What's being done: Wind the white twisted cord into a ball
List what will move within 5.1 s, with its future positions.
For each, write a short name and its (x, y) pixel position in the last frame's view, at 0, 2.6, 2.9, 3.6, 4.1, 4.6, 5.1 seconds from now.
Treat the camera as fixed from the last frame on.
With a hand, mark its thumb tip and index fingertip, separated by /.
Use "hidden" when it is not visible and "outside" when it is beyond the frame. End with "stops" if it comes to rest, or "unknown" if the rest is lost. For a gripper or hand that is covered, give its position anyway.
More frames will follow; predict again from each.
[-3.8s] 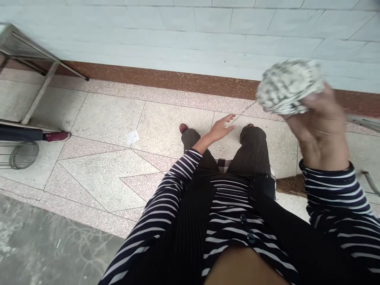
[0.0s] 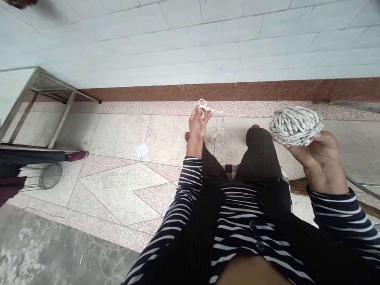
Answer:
white twisted cord ball: (296, 126) hidden outside (281, 88) (344, 63) stops
left hand: (200, 102)/(203, 102) outside (200, 43)/(195, 53) (262, 114)/(263, 115) (223, 129)/(221, 134) (215, 129)/(216, 134) (215, 129)/(219, 125)

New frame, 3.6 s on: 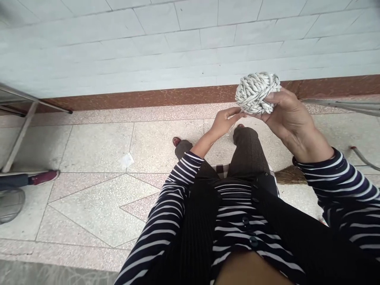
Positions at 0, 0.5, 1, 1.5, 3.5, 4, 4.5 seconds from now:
white twisted cord ball: (257, 93) (301, 72) (301, 72) (300, 73) hidden hidden hidden
left hand: (244, 115)/(245, 116) (210, 131)/(209, 137) (203, 132)/(204, 137) (202, 132)/(206, 128) (200, 135)/(201, 140) (204, 127)/(205, 131) (200, 126)/(202, 121)
right hand: (259, 97)/(263, 87) (304, 72)/(310, 36) unknown

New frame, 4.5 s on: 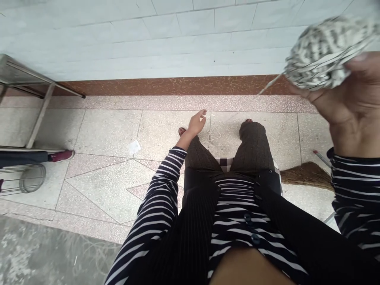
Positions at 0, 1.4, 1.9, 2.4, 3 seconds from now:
white twisted cord ball: hidden (285, 72) (289, 67) (295, 63) (265, 83)
left hand: (206, 117)/(209, 112) (228, 128)/(230, 131) (214, 136)/(216, 140) (220, 111)/(223, 101) (241, 110)/(240, 119)

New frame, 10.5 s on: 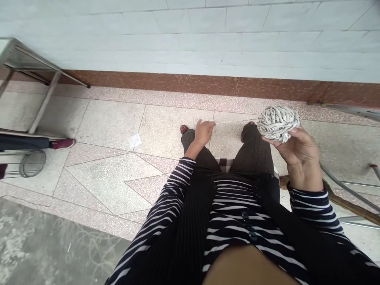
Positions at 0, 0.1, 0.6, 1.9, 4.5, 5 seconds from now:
white twisted cord ball: (278, 123) (285, 128) (252, 141) (244, 127) hidden hidden
left hand: (213, 125)/(216, 126) (206, 122)/(211, 122) (242, 141)/(246, 138) (228, 154)/(228, 160) (203, 38)/(208, 63) (228, 111)/(228, 117)
right hand: (282, 126)/(278, 108) (289, 133)/(281, 115) (252, 147)/(253, 129) (237, 134)/(244, 120) unknown

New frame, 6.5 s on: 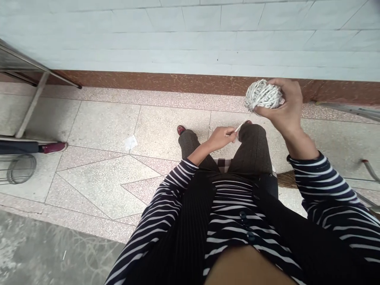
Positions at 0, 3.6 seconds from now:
left hand: (235, 134)/(233, 142) (235, 32)/(245, 34)

